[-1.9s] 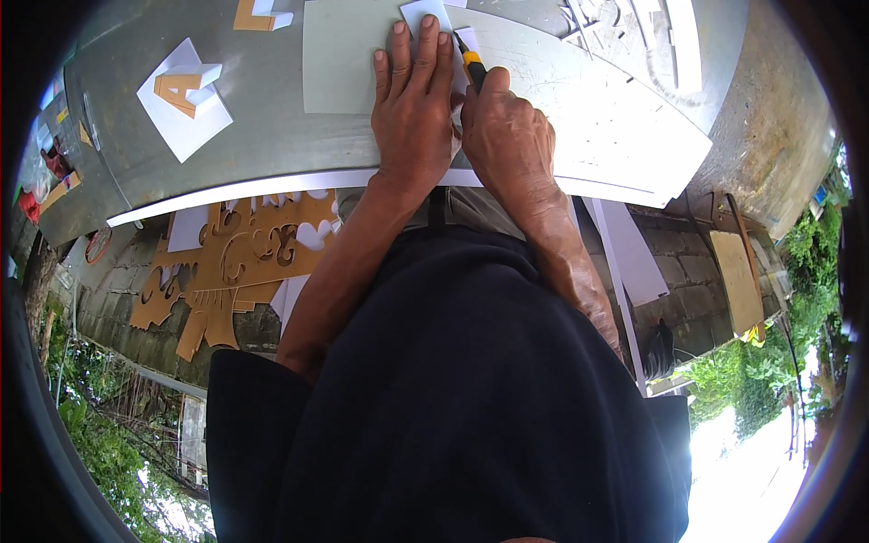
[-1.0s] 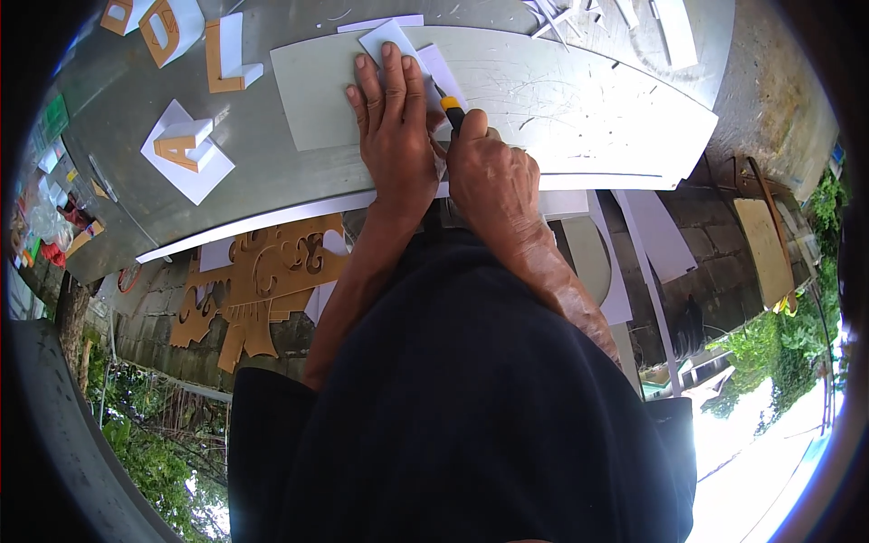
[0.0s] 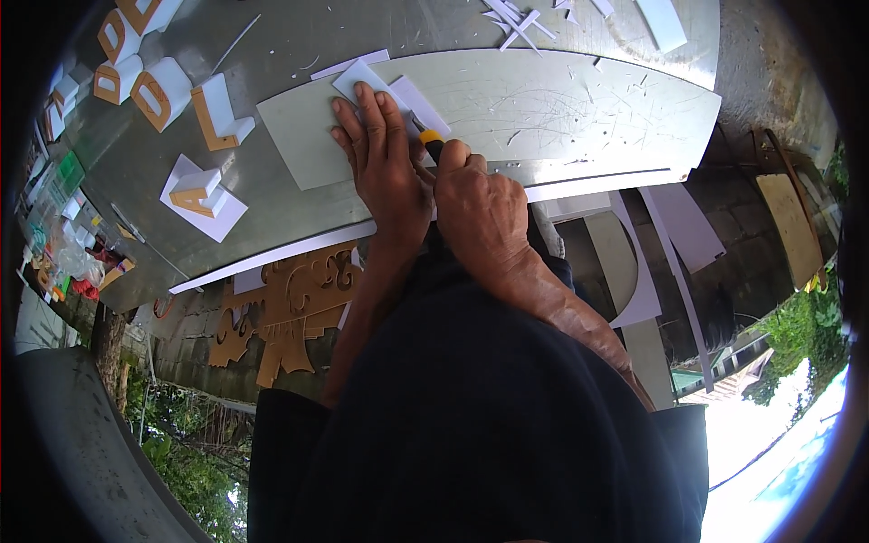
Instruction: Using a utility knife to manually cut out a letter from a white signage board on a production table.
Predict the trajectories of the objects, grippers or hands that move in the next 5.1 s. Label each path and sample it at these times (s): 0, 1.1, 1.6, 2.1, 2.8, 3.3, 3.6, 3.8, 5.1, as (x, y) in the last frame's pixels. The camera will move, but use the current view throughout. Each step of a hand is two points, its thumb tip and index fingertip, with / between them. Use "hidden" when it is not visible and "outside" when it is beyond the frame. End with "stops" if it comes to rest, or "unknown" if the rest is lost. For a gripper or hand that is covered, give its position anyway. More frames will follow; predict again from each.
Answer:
black and yellow utility knife: (432, 141) (450, 136) (431, 104) (428, 103) (435, 126) (431, 136) (432, 139) (433, 140) (433, 92)
left hand: (412, 138)/(383, 93) (418, 139)/(385, 91) (429, 130)/(393, 89) (431, 131)/(393, 89) (421, 134)/(392, 91) (422, 139)/(390, 93) (421, 138)/(386, 92) (421, 137)/(386, 92) (428, 130)/(397, 87)
right hand: (447, 178)/(465, 166) (454, 172)/(478, 166) (436, 138)/(462, 137) (434, 137)/(458, 135) (451, 160)/(463, 160) (441, 170)/(460, 168) (443, 177)/(462, 167) (444, 179)/(462, 169) (439, 123)/(465, 122)

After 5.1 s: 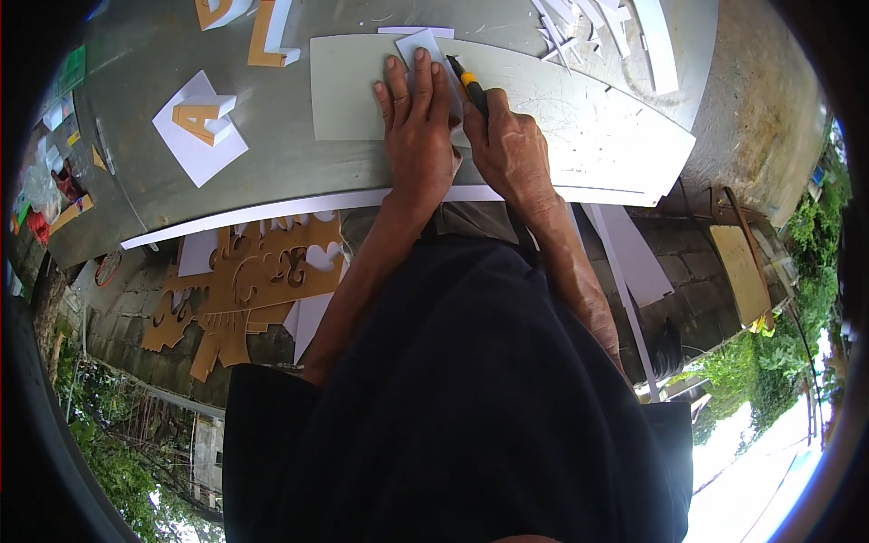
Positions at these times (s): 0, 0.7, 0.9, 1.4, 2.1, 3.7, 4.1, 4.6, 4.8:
black and yellow utility knife: (470, 83) (467, 102) (472, 102) (498, 55) (518, 74) (524, 106) (495, 83) stops
white rectangular guide strip: (430, 73) (433, 75) (433, 77) (384, 72) (382, 62) (434, 93) (435, 97) (436, 105) (437, 104)
left hand: (449, 119)/(439, 70) (457, 119)/(441, 70) (453, 118)/(441, 66) (377, 119)/(372, 70) (417, 116)/(390, 76) (438, 118)/(412, 76) (464, 136)/(438, 68) (452, 137)/(440, 73) (455, 137)/(440, 73)
right hand: (469, 110)/(489, 116) (460, 127)/(482, 133) (474, 130)/(496, 137) (484, 94)/(505, 78) (491, 99)/(519, 81) (498, 130)/(513, 120) (483, 105)/(502, 100) stops

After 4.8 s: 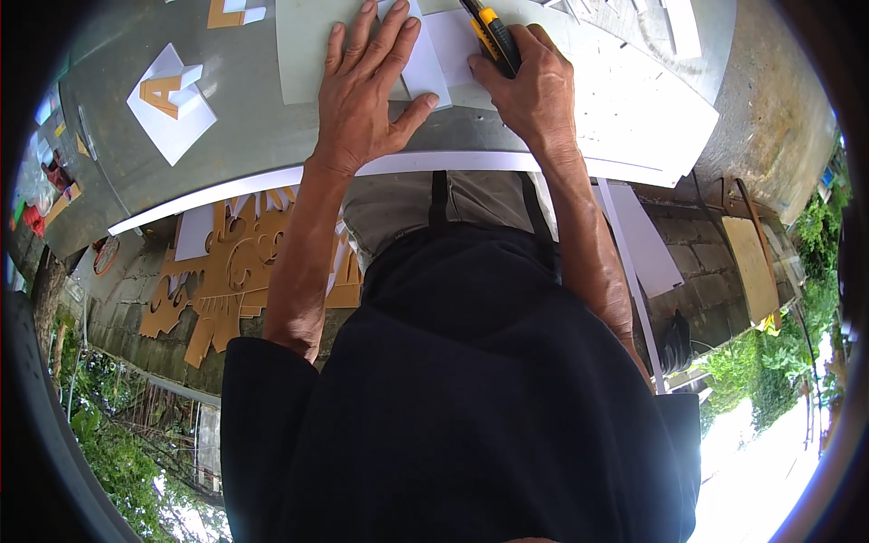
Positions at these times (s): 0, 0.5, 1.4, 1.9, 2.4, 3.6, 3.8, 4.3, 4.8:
black and yellow utility knife: (492, 31) (491, 31) (491, 32) (490, 32) (491, 31) (489, 31) (487, 30) (457, 57) (450, 55)
right hand: (476, 60)/(500, 47) (474, 61)/(497, 43) (475, 63)/(497, 45) (476, 63)/(497, 44) (476, 63)/(497, 42) (478, 61)/(498, 44) (478, 60)/(499, 46) (450, 86)/(475, 90) (441, 86)/(469, 92)

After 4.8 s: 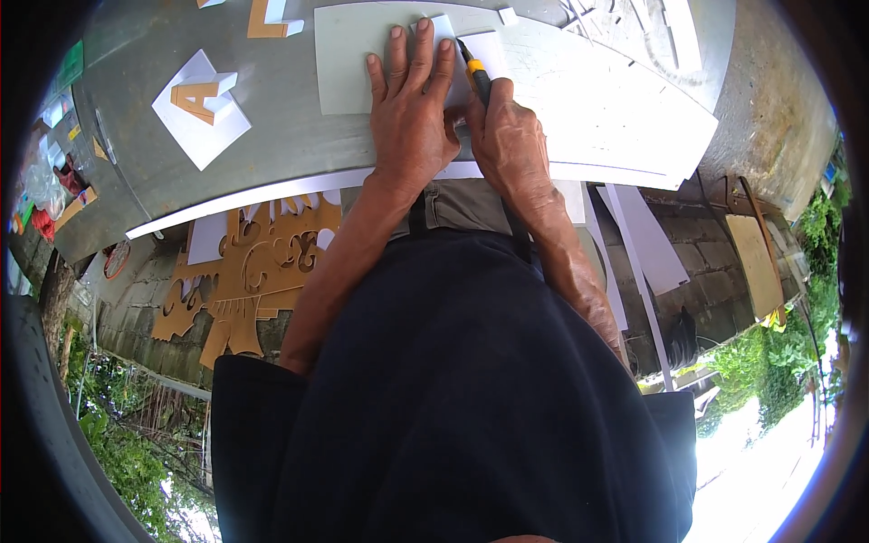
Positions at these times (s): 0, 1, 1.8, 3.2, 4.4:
black and yellow utility knife: (477, 72) (474, 98) (473, 122) (515, 106) (477, 69)
right hand: (469, 101)/(494, 107) (476, 134)/(494, 136) (481, 163)/(490, 163) (500, 139)/(517, 146) (474, 99)/(496, 104)

